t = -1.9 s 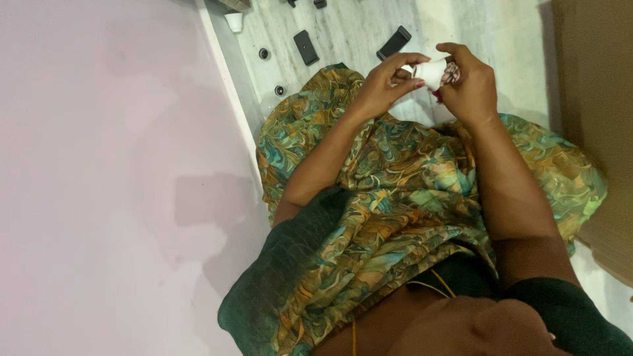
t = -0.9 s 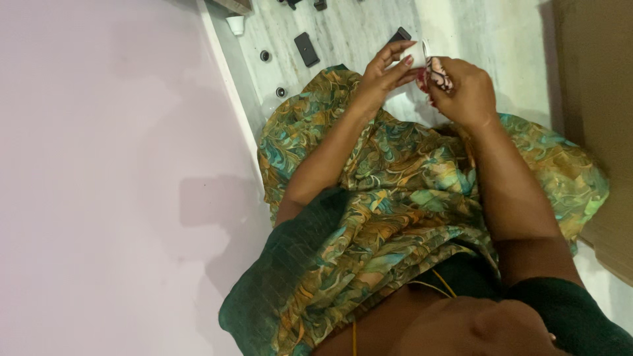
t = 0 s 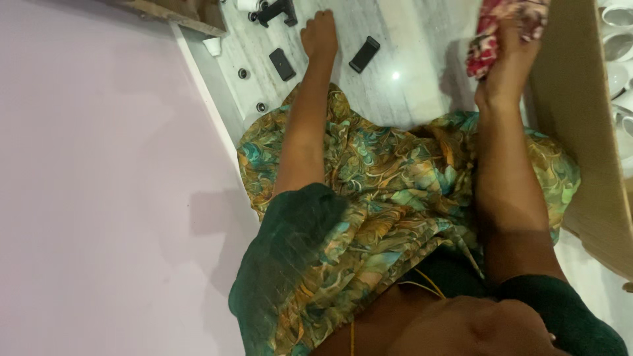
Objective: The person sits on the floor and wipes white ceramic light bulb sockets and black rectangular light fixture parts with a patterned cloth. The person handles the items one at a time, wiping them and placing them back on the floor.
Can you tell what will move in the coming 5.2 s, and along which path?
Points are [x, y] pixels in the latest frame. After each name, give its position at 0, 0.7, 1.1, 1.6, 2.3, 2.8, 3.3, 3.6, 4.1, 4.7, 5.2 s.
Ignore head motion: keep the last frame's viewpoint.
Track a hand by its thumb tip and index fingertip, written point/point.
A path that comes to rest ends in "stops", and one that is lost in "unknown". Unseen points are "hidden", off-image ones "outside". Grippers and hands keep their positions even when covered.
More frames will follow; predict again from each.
red patterned cloth: [497, 32] [363, 97] [389, 115] [400, 109] [435, 72] [414, 80] [386, 102] [368, 107] [381, 99] [388, 106] [381, 102]
small metal bulb cap: hidden hidden [388, 94] [373, 77] [342, 60] [365, 85] [359, 94] [356, 99] [367, 90] [367, 85] [365, 95]
left hand: [325, 27]/[326, 17] [360, 90]/[361, 77] [378, 97]/[383, 89] [364, 84]/[370, 77] [334, 69]/[344, 64] [371, 91]/[360, 69] [367, 89]/[368, 77] [356, 81]/[365, 92] [368, 88]/[370, 72] [361, 84]/[367, 73] [364, 82]/[352, 103]
right hand: [507, 21]/[533, 18] [373, 112]/[369, 79] [377, 106]/[378, 102] [394, 97]/[388, 96] [435, 62]/[445, 41] [424, 67]/[416, 62] [383, 94]/[382, 82] [375, 119]/[367, 107] [386, 113]/[376, 91] [380, 115]/[379, 101] [386, 114]/[376, 97]

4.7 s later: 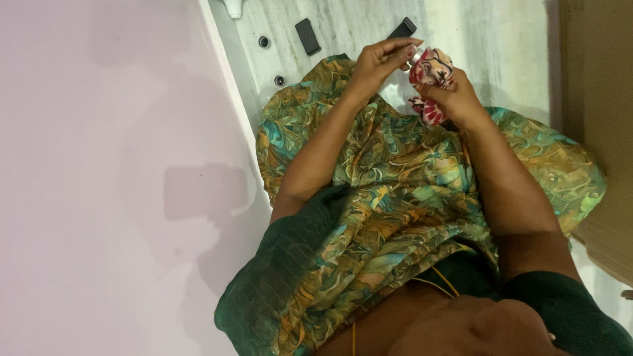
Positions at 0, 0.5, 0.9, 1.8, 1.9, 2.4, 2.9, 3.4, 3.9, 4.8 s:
red patterned cloth: [431, 81] [427, 75] [447, 77] [488, 63] [526, 56] [568, 55] [532, 51] [514, 53] [509, 31] [441, 78]
small metal bulb cap: [413, 55] [410, 65] [418, 56] [512, 19] [569, 1] hidden hidden hidden hidden hidden
black rectangular clamp part: outside outside outside outside outside outside outside outside [450, 55] hidden
black rectangular clamp part: [401, 31] [401, 31] [401, 31] [401, 31] [401, 31] [401, 31] [401, 31] [401, 31] [421, 33] [402, 40]
left hand: [409, 52]/[416, 42] [413, 51]/[393, 74] [413, 59]/[419, 42] [413, 55]/[420, 42] [412, 56]/[420, 44] [409, 40]/[412, 28] outside outside [421, 59]/[423, 31] [422, 58]/[432, 41]
right hand: [421, 90]/[422, 74] [429, 89]/[423, 69] [443, 73]/[433, 67] [502, 35]/[520, 12] [560, 25]/[585, 1] outside/[596, 22] [581, 3]/[558, 14] [553, 4]/[538, 16] [532, 12]/outside [438, 59]/[431, 55]

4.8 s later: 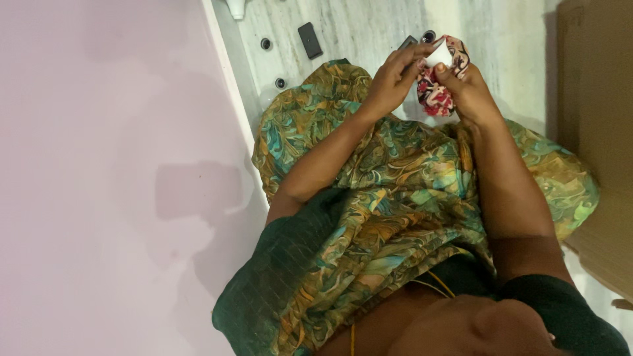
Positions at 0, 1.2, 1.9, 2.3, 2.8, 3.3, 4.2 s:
red patterned cloth: [440, 84] [443, 86] [439, 101] [462, 65] [425, 83] [445, 75] [438, 84]
white bulb socket housing: [439, 56] [425, 76] [430, 74] [426, 64] [423, 57] stops
left hand: [422, 64]/[431, 48] [426, 71]/[424, 74] [427, 88]/[435, 66] [424, 69]/[429, 59] [417, 65]/[426, 71] [422, 68]/[427, 67] [424, 61]/[429, 62]
right hand: [437, 66]/[430, 62] [440, 75]/[448, 52] [432, 79]/[428, 70] [464, 58]/[462, 44] [422, 78]/[436, 39] [433, 62]/[442, 56] [423, 73]/[438, 41]

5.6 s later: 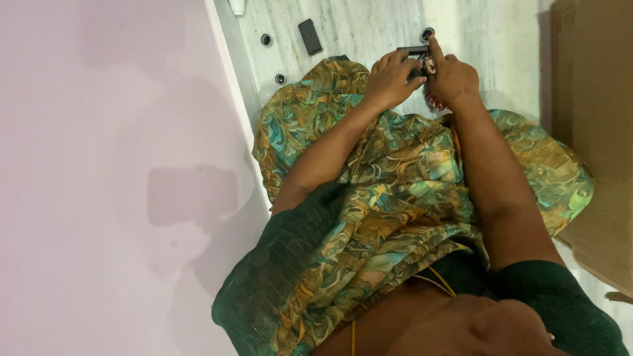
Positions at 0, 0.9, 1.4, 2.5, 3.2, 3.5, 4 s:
red patterned cloth: [431, 81] [439, 88] [445, 93] [434, 97] [459, 69] [457, 76] [435, 99]
small metal bulb cap: [427, 35] [406, 24] [426, 60] [436, 54] [428, 60] [424, 61] [424, 67]
black rectangular clamp part: [416, 72] [410, 86] stops
left hand: [421, 82]/[417, 66] [405, 57]/[405, 42] [424, 68]/[430, 39] [423, 73]/[429, 68] [418, 61]/[426, 63] [423, 76]/[422, 52] [413, 61]/[419, 48]
right hand: [426, 75]/[436, 35] [408, 51]/[400, 29] [430, 74]/[435, 52] [427, 83]/[427, 68] [471, 36]/[454, 50] [472, 41]/[461, 43] [428, 81]/[417, 65]

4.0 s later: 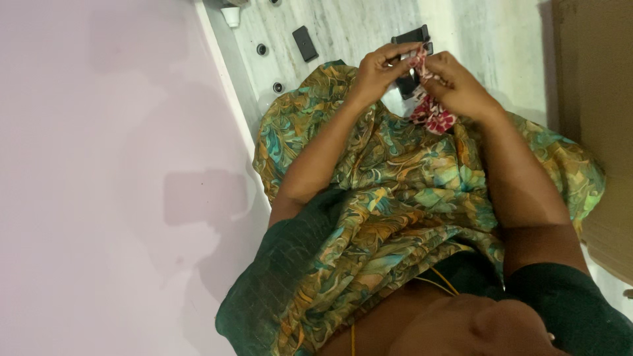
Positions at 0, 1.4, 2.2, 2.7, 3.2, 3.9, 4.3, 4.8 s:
red patterned cloth: [431, 101] [443, 89] [531, 45] [534, 40] [447, 64] [439, 72] [496, 45] [439, 72]
black rectangular clamp part: [405, 85] [405, 85] [403, 69] [427, 72] [431, 76] [426, 83] [440, 75] [422, 60]
left hand: [409, 63]/[414, 50] [430, 74]/[430, 41] [413, 92]/[417, 80] [436, 72]/[431, 61] [433, 73]/[445, 73] [432, 73]/[442, 63] [447, 96]/[456, 56] [428, 80]/[425, 22]
right hand: [423, 83]/[412, 67] [425, 73]/[432, 68] [601, 15]/outside [611, 38]/[616, 9] [469, 44]/[463, 19] [448, 50]/[447, 48] [522, 23]/[502, 33] [429, 69]/[433, 43]

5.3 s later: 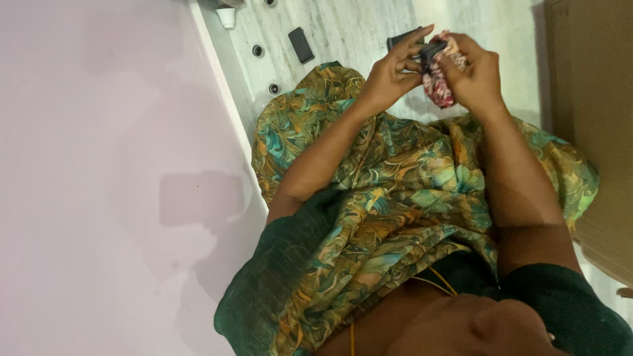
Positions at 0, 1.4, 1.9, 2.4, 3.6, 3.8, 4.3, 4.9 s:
red patterned cloth: [442, 74] [445, 57] [471, 45] [436, 66] [435, 71] [455, 53] [436, 93] [603, 43]
black rectangular clamp part: [431, 53] [425, 67] [423, 47] [412, 67] [412, 71] [433, 74] [423, 54] hidden
left hand: [424, 78]/[426, 31] [425, 66]/[429, 58] [419, 62]/[417, 38] [419, 80]/[426, 34] [424, 85]/[428, 26] [434, 91]/[435, 30] [423, 63]/[418, 25] [403, 92]/[407, 59]
right hand: [439, 58]/[442, 37] [449, 54]/[452, 47] [475, 38]/[484, 38] [429, 64]/[443, 46] [429, 57]/[426, 51] [455, 41]/[454, 31] [419, 86]/[427, 47] outside

